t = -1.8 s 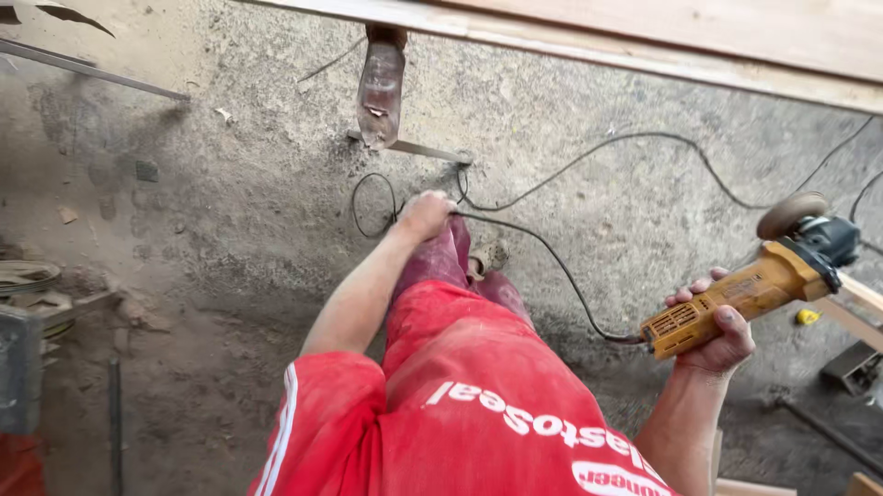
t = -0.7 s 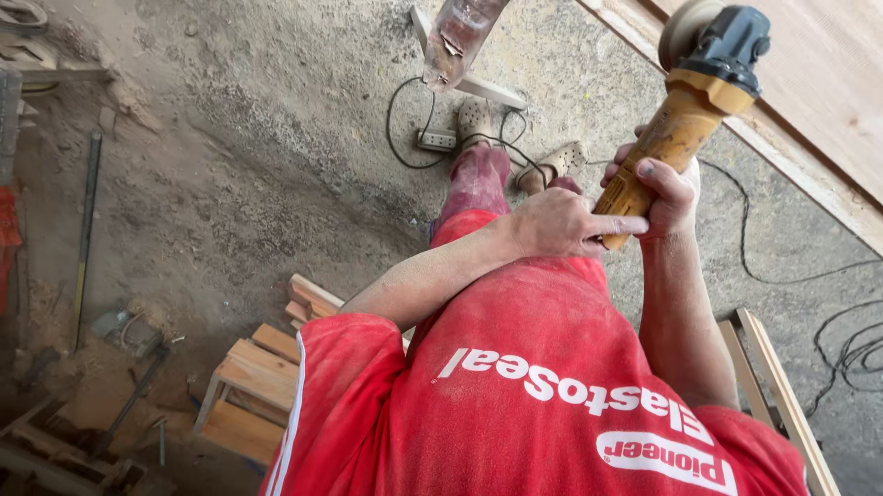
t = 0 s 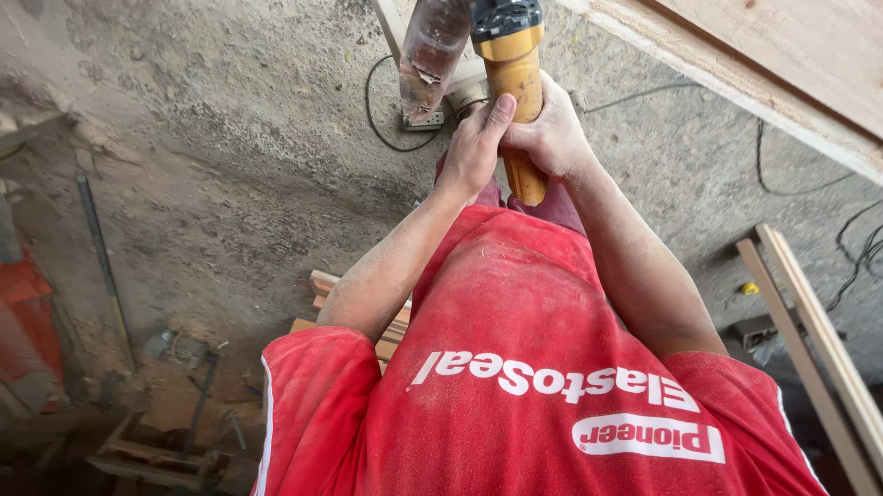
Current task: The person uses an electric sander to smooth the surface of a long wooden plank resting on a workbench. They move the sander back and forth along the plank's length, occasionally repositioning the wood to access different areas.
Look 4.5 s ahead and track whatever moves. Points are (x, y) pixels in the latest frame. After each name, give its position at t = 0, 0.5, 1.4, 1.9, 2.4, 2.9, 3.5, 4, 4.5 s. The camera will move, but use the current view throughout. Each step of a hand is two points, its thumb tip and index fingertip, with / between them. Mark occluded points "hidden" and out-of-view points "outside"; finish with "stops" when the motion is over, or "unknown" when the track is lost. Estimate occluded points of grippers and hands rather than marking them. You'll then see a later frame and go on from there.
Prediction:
yellow and black electric sander: (515, 76) (551, 106) (622, 108) (546, 81) (531, 81) (519, 74) (485, 75) (570, 109) (587, 123)
left hand: (506, 101)/(520, 103) (542, 126)/(545, 124) (620, 115)/(597, 138) (538, 97)/(548, 108) (519, 97)/(525, 104) (511, 89)/(518, 95) (480, 88)/(495, 83) (564, 117)/(559, 134) (579, 135)/(577, 137)
right hand: (498, 129)/(504, 90) (527, 150)/(536, 117) (597, 136)/(605, 112) (526, 125)/(533, 86) (502, 122)/(512, 83) (502, 117)/(509, 83) (474, 120)/(482, 75) (548, 143)/(558, 112) (564, 158)/(574, 117)

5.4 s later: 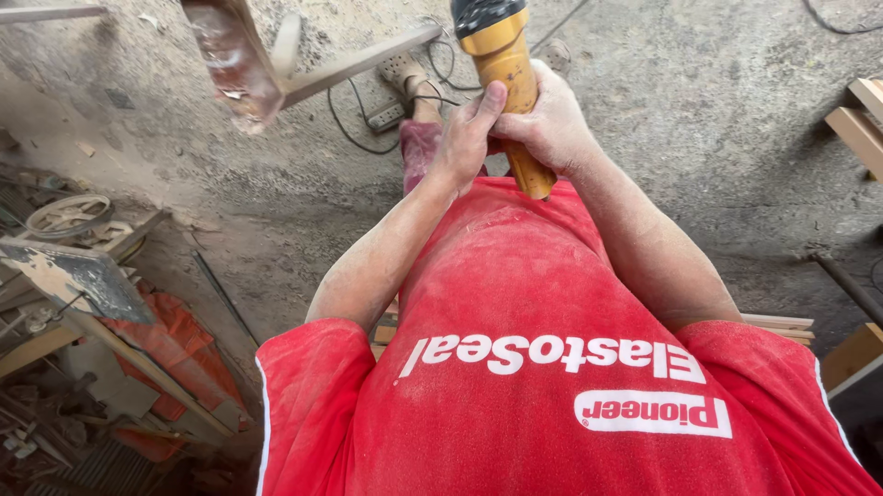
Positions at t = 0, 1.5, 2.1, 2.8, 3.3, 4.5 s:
yellow and black electric sander: (506, 74) (480, 80) (437, 73) (434, 61) (471, 75) (616, 69)
left hand: (496, 85)/(524, 97) (472, 104)/(492, 109) (427, 93)/(461, 92) (422, 87)/(463, 86) (457, 101)/(487, 93) (609, 77)/(609, 102)
right hand: (490, 116)/(502, 80) (456, 135)/(460, 92) (422, 123)/(430, 82) (421, 111)/(426, 67) (444, 129)/(451, 84) (592, 110)/(605, 75)

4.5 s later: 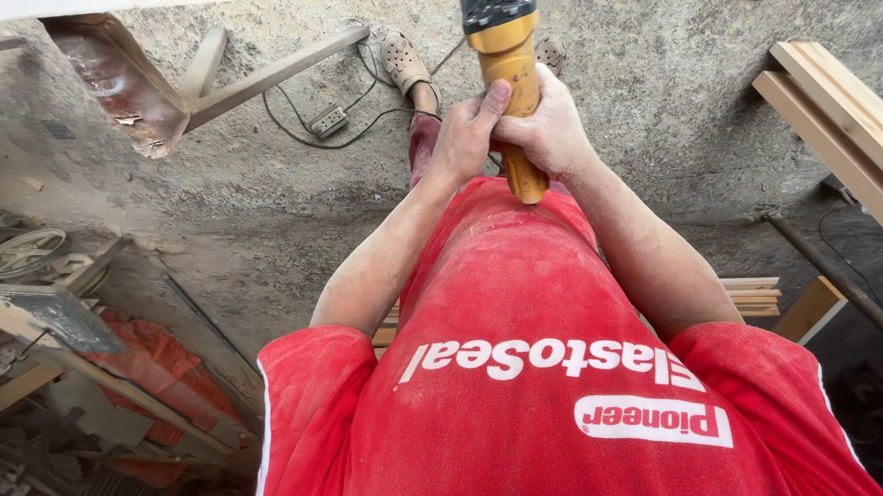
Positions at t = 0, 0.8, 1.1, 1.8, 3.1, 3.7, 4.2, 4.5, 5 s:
yellow and black electric sander: (509, 74) (505, 77) (531, 74) (587, 74) (562, 44) (502, 48) (396, 64) (497, 62) (374, 55)
left hand: (499, 84)/(516, 106) (503, 90)/(520, 97) (521, 82)/(534, 97) (584, 83)/(588, 96) (564, 66)/(571, 79) (507, 70)/(518, 82) (393, 90)/(439, 80) (493, 87)/(519, 88) (360, 69)/(421, 67)
right hand: (488, 119)/(501, 81) (498, 125)/(508, 80) (514, 116)/(523, 77) (577, 117)/(589, 72) (544, 100)/(544, 61) (488, 109)/(481, 68) (405, 120)/(403, 77) (480, 116)/(476, 78) (380, 99)/(371, 58)

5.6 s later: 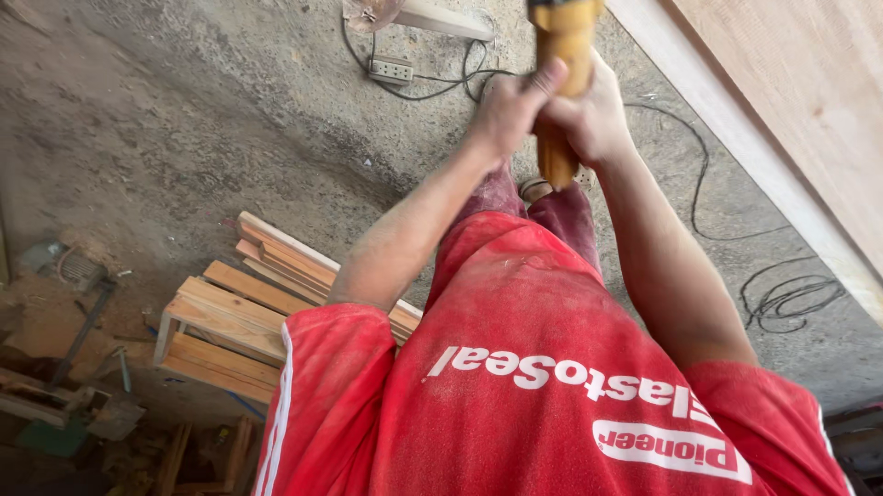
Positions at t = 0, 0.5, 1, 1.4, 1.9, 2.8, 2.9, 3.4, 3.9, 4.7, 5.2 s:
yellow and black electric sander: (564, 52) (575, 80) (593, 102) (631, 108) (604, 34) (487, 37) (476, 39) (480, 42) (464, 51) (592, 138) (475, 41)
left hand: (550, 71)/(563, 95) (566, 93)/(577, 114) (590, 121)/(593, 141) (636, 128)/(616, 137) (597, 54)/(597, 79) (468, 27)/(486, 23) (450, 16)/(471, 17) (466, 55)/(491, 74) (455, 60)/(472, 87) (585, 148)/(554, 160) (477, 55)/(486, 80)
right hand: (537, 103)/(545, 62) (550, 123)/(562, 87) (568, 145)/(582, 116) (601, 148)/(607, 120) (579, 87)/(583, 53) (464, 61)/(469, 31) (449, 56)/(452, 39) (458, 84)/(473, 43) (435, 85)/(456, 53) (560, 150)/(574, 133) (458, 81)/(478, 48)

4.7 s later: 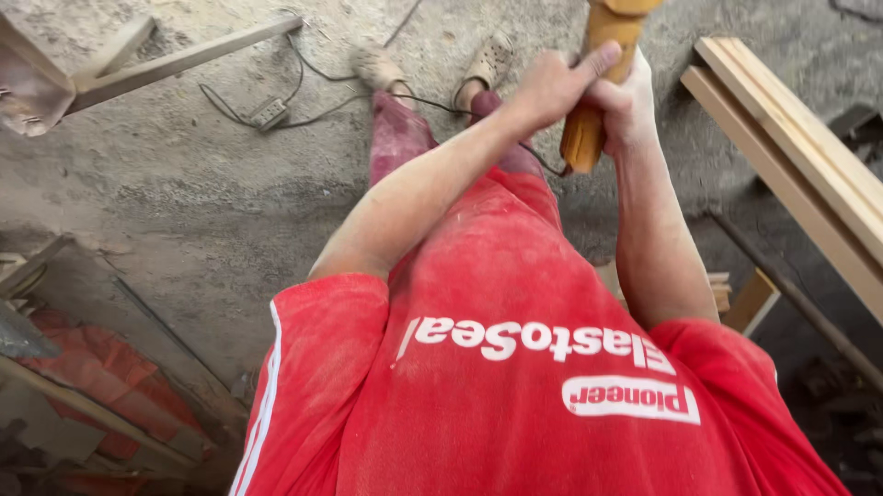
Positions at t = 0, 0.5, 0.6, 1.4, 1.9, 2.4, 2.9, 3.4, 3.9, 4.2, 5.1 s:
yellow and black electric sander: (608, 44) (432, 45) (478, 38) (486, 40) (338, 74) (367, 72) (389, 76) (603, 58) outside outside outside
left hand: (605, 61)/(582, 87) (439, 60)/(465, 66) (471, 54)/(489, 62) (477, 60)/(487, 75) (329, 91)/(379, 90) (358, 89)/(405, 87) (383, 93)/(422, 92) (602, 74)/(586, 82) (629, 139)/(636, 133) (612, 113)/(623, 107) (165, 192)/(146, 181)
right hand: (577, 83)/(585, 53) (437, 95)/(438, 49) (465, 88)/(464, 48) (459, 93)/(456, 44) (346, 122)/(343, 74) (360, 119)/(357, 75) (384, 131)/(385, 85) (587, 104)/(592, 66) (633, 22)/outside outside outside

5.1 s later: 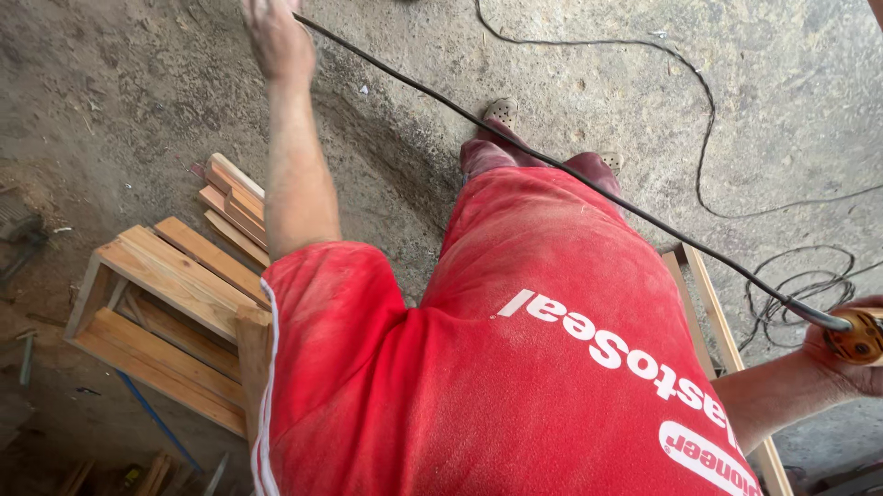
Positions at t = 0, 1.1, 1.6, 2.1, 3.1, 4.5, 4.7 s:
yellow and black electric sander: (860, 336) (716, 343) (684, 356) (713, 321) (777, 252) (759, 178) (757, 174)
right hand: outside/(868, 261) (704, 341)/(700, 326) (675, 355)/(670, 340) (704, 318)/(698, 304) (758, 261)/(750, 243) (752, 194)/(750, 175) (748, 191)/(747, 171)

